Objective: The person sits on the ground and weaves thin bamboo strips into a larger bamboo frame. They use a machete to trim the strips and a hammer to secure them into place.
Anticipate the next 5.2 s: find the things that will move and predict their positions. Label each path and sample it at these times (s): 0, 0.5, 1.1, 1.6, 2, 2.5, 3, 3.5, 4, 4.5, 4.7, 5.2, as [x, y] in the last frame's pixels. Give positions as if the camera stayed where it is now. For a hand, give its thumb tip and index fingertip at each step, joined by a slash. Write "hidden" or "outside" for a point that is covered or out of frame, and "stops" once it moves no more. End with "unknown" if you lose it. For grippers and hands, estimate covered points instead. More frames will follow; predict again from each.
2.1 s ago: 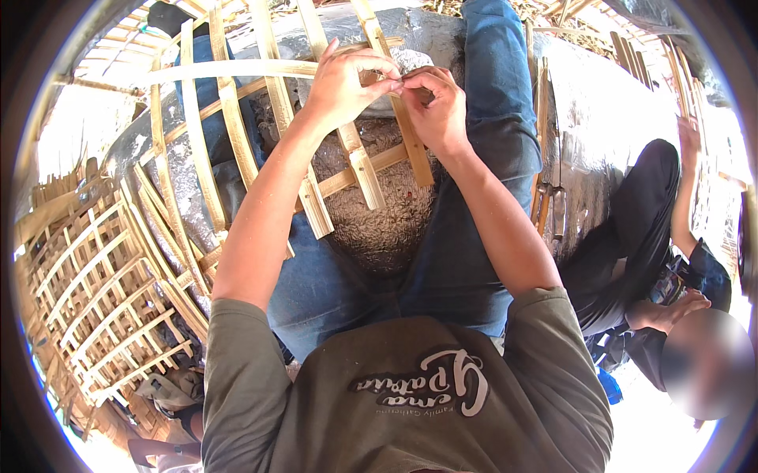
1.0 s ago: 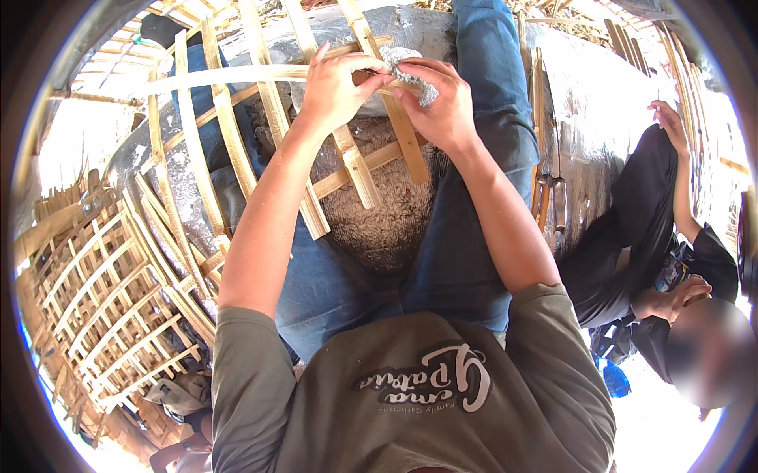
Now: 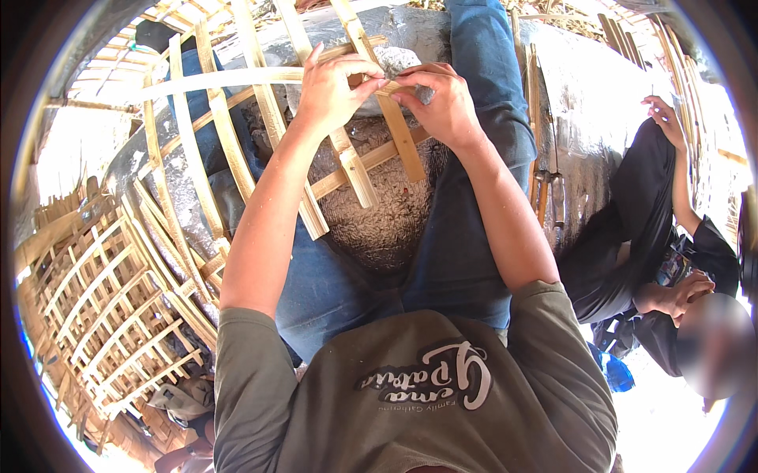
wooden-handled hammer: [542, 195] [542, 195] [542, 195] [542, 195] [542, 195] [542, 211] [548, 212] [558, 213] [574, 152] [441, 91] [432, 91] [449, 77]
right hand: [399, 96]/[401, 83] [398, 95]/[402, 83] [399, 96]/[404, 84] [462, 75]/[476, 52] [562, 186]/[569, 186] [529, 246]/[542, 239] [541, 240]/[550, 239] [550, 238]/[549, 246] [560, 197]/[558, 185] [481, 148]/[483, 121] [474, 148]/[473, 124] [478, 127]/[478, 122]

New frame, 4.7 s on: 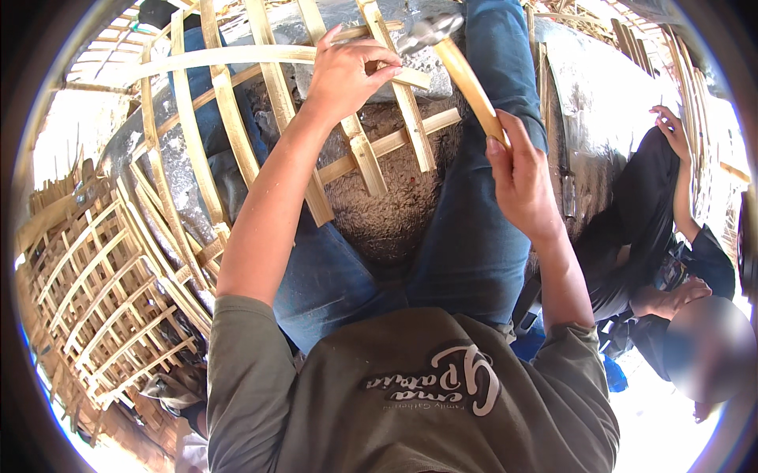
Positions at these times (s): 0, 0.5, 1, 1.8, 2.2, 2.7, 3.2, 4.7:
wooden-handled hammer: [464, 77] [482, 65] [450, 70] [445, 79] [456, 77] [444, 92] [442, 89] [454, 47]
right hand: [490, 140]/[490, 116] [496, 120]/[495, 115] [481, 110]/[490, 109] [476, 120]/[484, 116] [481, 118]/[486, 117] [468, 126]/[478, 121] [458, 134]/[470, 129] [409, 77]/[456, 66]

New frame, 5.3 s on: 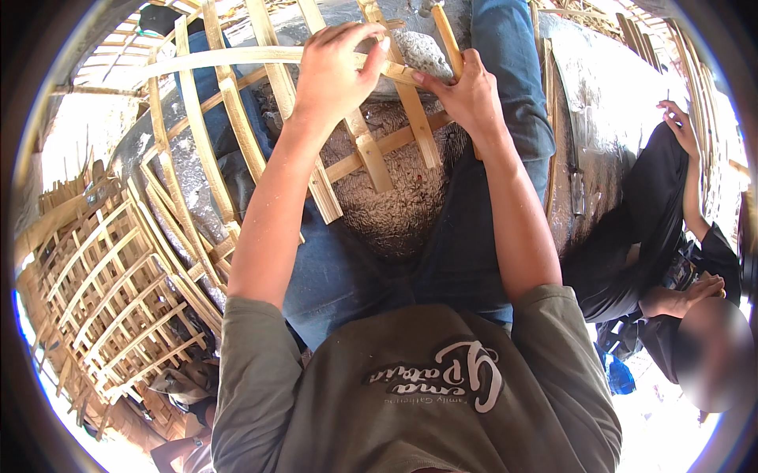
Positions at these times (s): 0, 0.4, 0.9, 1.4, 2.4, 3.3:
wooden-handled hammer: [449, 44] [448, 46] [445, 37] [448, 34] [451, 24] [442, 35]
long curved bamboo strip: [277, 54] [279, 53] [271, 51] [274, 48] [276, 16] [279, 30]
bamboo lattice frame: [282, 97] [284, 97] [281, 93] [280, 89] [273, 59] [281, 67]
left hand: [385, 42]/[381, 33] [293, 80]/[256, 71] [284, 81]/[297, 93] [275, 80]/[293, 90] [268, 49]/[284, 63] [279, 61]/[291, 74]
right hand: [413, 76]/[459, 66] [414, 76]/[458, 66] [410, 74]/[457, 62] [412, 69]/[461, 55] [409, 54]/[458, 47] [407, 68]/[459, 60]

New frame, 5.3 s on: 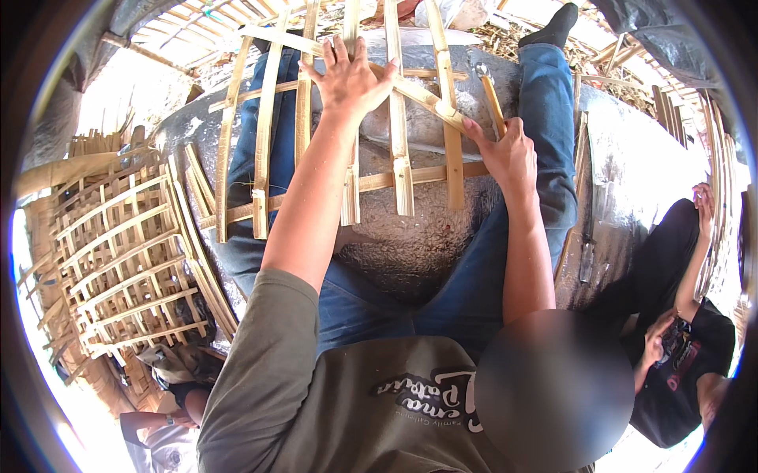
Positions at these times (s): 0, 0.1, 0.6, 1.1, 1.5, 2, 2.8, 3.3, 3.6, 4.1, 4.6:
left hand: [393, 65]/[357, 38] [396, 63]/[358, 36] [398, 66]/[356, 32] [400, 67]/[354, 33] [402, 70]/[353, 32] [424, 72]/[399, 29] [456, 170]/[445, 109] [454, 174]/[462, 114] [453, 173]/[458, 117] [456, 175]/[468, 120] [459, 173]/[471, 119]

